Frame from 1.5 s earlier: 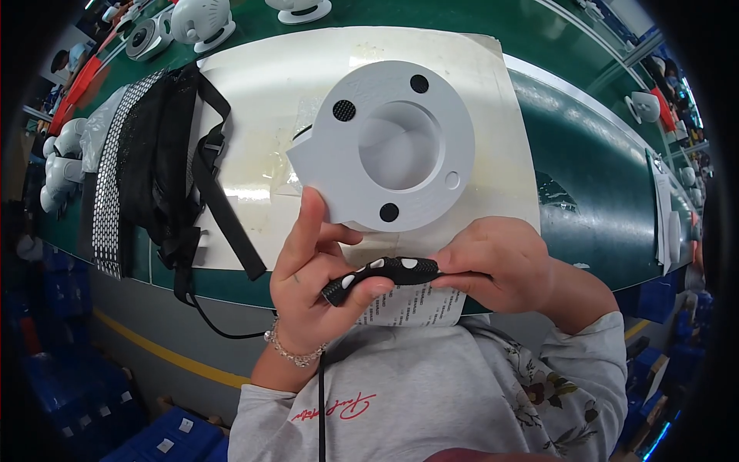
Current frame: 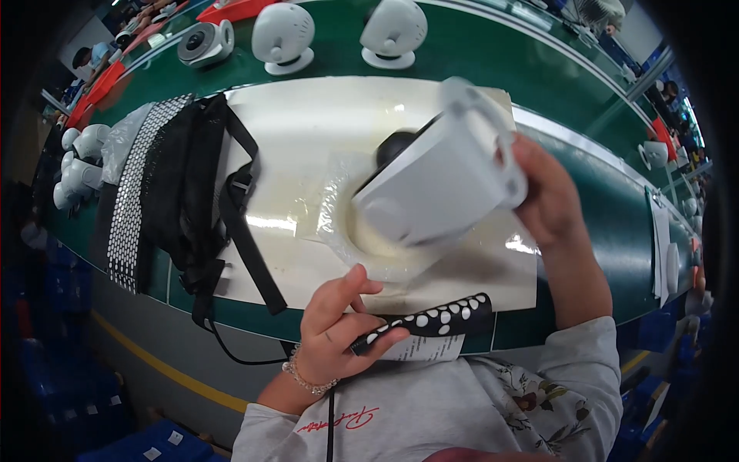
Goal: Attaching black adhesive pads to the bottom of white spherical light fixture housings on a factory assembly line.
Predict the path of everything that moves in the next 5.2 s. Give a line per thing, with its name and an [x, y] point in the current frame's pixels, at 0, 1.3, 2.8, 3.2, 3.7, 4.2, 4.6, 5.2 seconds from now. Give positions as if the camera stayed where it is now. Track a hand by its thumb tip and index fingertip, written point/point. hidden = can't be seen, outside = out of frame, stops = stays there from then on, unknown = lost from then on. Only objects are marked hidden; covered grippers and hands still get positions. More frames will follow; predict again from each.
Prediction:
white spherical housing: [439, 171] [615, 125] stops
white spherical housing: [393, 31] [434, 87] [400, 219] stops
black adhesive pad sheet with white dots: [425, 327] [426, 322] [410, 316] [409, 313] [430, 325] [428, 311] [424, 315] [395, 329]
left hand: [401, 328]/[374, 323] [403, 325]/[375, 318] [380, 314]/[349, 317] [374, 312]/[344, 318] [392, 324]/[369, 320] [400, 314]/[376, 312] [401, 309]/[376, 307] [404, 320]/[376, 311]
right hand: [520, 145]/[489, 139] [473, 62]/[470, 64] [463, 302]/[465, 303] [466, 307]/[483, 297] [460, 202]/[487, 136] [457, 211]/[447, 188] [395, 214]/[401, 206] [424, 343]/[423, 316]

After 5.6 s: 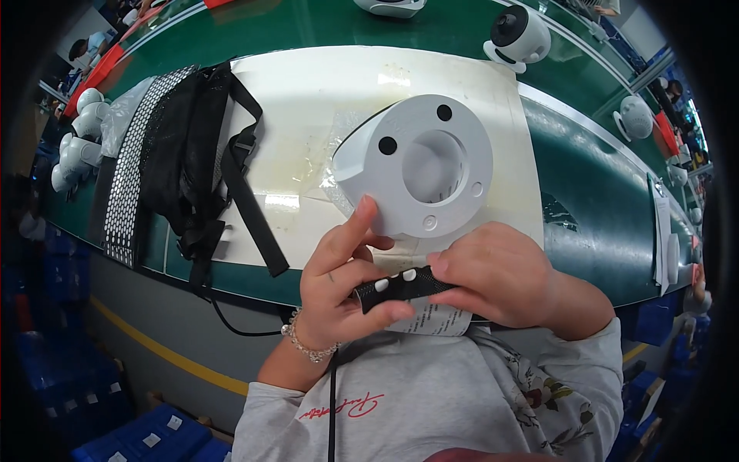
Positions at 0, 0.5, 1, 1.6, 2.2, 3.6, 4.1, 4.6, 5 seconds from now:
white spherical housing: [413, 167] [413, 167] [413, 167] [413, 167] [413, 167] [413, 167] [430, 127] [456, 17] [456, 17]
black adhesive pad sheet with white dots: [406, 295] [414, 300] [404, 295] [410, 291] [434, 275] [425, 282] [443, 286] [428, 276] [422, 282]
left hand: [415, 308]/[383, 276] [410, 314]/[387, 291] [408, 301]/[383, 288] [409, 299]/[382, 289] [408, 282]/[383, 275] [414, 283]/[390, 277] [407, 300]/[379, 285] [388, 289]/[360, 276] [371, 264]/[345, 267]
right hand: [442, 299]/[443, 274] [452, 297]/[458, 280] [433, 300]/[442, 287] [451, 310]/[452, 310] [497, 214]/[507, 184] [469, 243]/[454, 229] [485, 121]/[460, 98] [453, 63]/[452, 55] [590, 110]/[600, 110]

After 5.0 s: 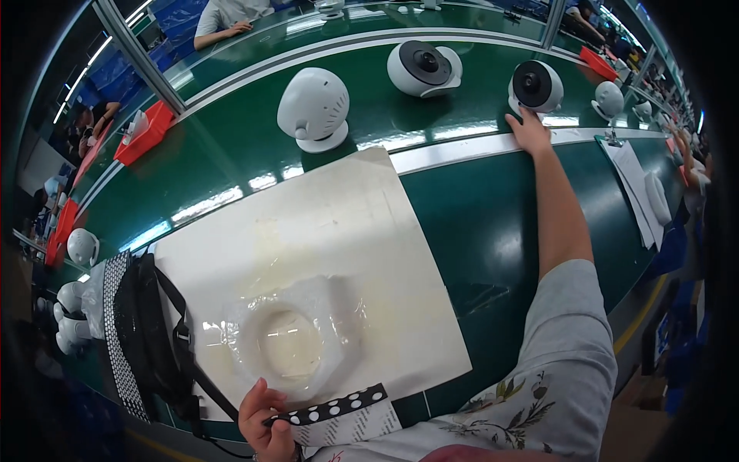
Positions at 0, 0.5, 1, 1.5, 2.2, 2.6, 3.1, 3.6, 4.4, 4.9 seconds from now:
white spherical housing: [535, 89] [570, 136] [600, 175] stops
white spherical housing: [424, 68] [424, 68] [453, 71] [507, 180] [497, 193] [514, 228] stops
black adhesive pad sheet with white dots: [341, 416] [343, 415] [343, 415] [335, 417] outside outside outside outside [207, 406] [188, 404]
left hand: [282, 424]/[280, 416] [290, 421]/[284, 413] [290, 420]/[284, 413] [290, 419]/[293, 407] [97, 444]/[112, 447] unknown
right hand: [507, 116]/[519, 107] [500, 141]/[507, 133] [479, 73]/[488, 77] [547, 181]/[542, 175] [521, 208]/[514, 203] [528, 255]/[527, 256] outside/[242, 460] outside [234, 356]/[206, 352] [238, 373]/[202, 364]

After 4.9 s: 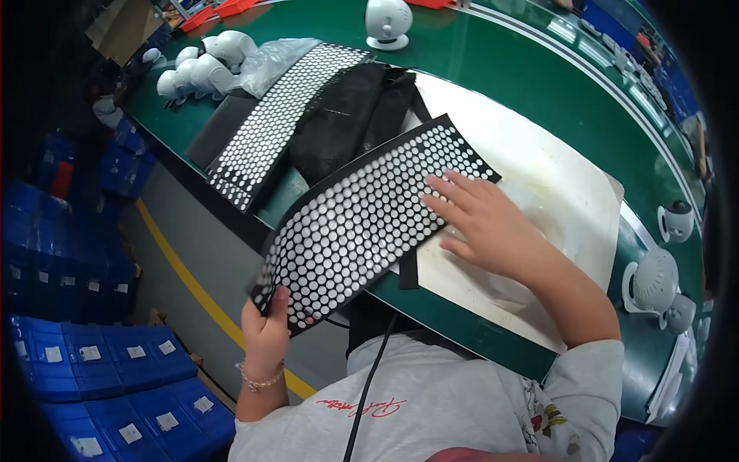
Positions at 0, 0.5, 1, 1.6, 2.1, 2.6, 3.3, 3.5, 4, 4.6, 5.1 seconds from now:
black adhesive pad sheet with white dots: [367, 219] [240, 82] [260, 118] [217, 105] [180, 127] [194, 167] [253, 173] [287, 163] [367, 109] stops
left hand: [285, 290]/[281, 266] [199, 131]/[194, 120] [224, 165]/[220, 154] [155, 173]/[151, 162] [116, 220]/[109, 200] [130, 255]/[114, 234] [77, 205]/[132, 185] [83, 170]/[144, 130] [313, 193]/[347, 155] [391, 190]/[398, 166] [390, 187]/[400, 168]
right hand: [459, 231]/[434, 196] [560, 242]/[563, 202] [560, 249]/[565, 215] [539, 208]/[527, 190] [386, 224]/[380, 203] [396, 149]/[441, 85] [484, 134]/[473, 134] [489, 171]/[475, 165] [466, 162]/[455, 160] [461, 167]/[450, 160] unknown

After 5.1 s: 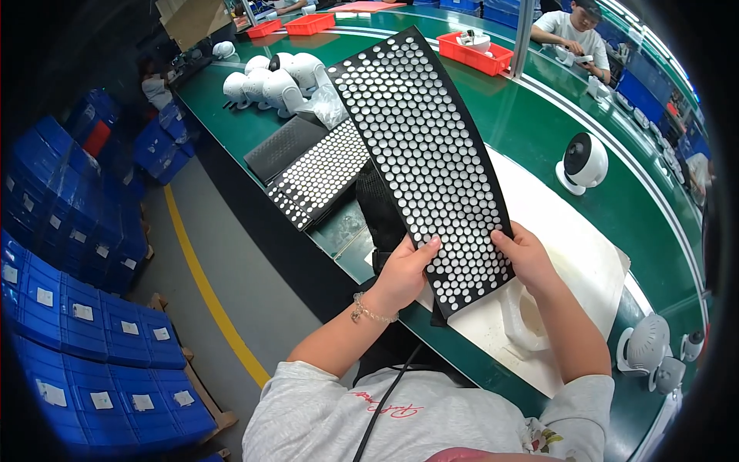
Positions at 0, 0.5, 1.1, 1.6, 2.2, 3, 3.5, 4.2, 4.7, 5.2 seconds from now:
white spherical housing: [583, 162] [583, 162] [583, 162] [609, 175] [554, 279] [546, 295] stops
black adhesive pad sheet with white dots: [430, 167] [429, 194] [411, 220] [405, 221] [400, 238] [389, 280] [413, 288] [438, 290] [432, 282] [442, 308]
left hand: [437, 237]/[446, 222] [345, 128]/[321, 104] [360, 155]/[353, 123] [343, 167]/[337, 135] [327, 191]/[322, 158] [306, 243]/[302, 196] [363, 226]/[384, 186] [396, 222]/[419, 188] [397, 226]/[407, 184] [432, 251]/[436, 217]

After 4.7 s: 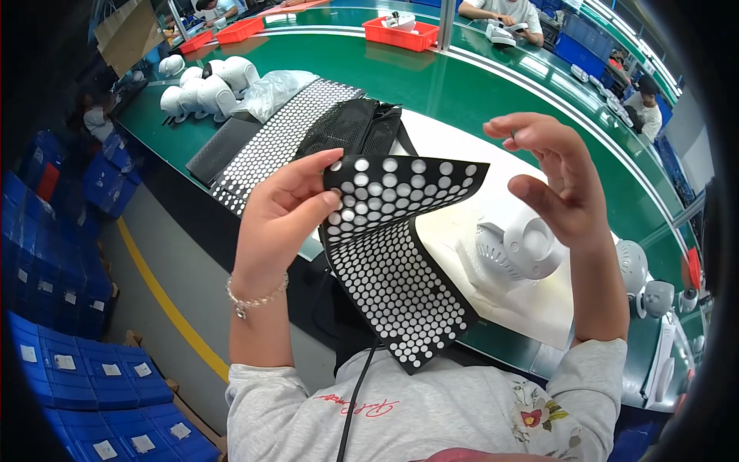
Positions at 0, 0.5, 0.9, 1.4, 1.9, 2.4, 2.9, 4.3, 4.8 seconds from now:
black adhesive pad sheet with white dots: [387, 252] [402, 275] [414, 266] [441, 276] [432, 265] [413, 265] [401, 264] [366, 247] [378, 259]
left hand: [337, 197]/[341, 153] [379, 215]/[376, 178] [385, 215]/[385, 187] [396, 261]/[410, 231] [372, 251]/[375, 217] [333, 241]/[331, 206] [314, 240]/[305, 206] [282, 191]/[272, 169] [337, 281]/[332, 247]
right hand: [510, 187]/[515, 147] [404, 221]/[390, 164] [456, 211]/[469, 147] [571, 221]/[582, 179] [560, 252]/[578, 213] [564, 233]/[570, 213] [543, 222]/[536, 213] [438, 362]/[427, 340] unknown

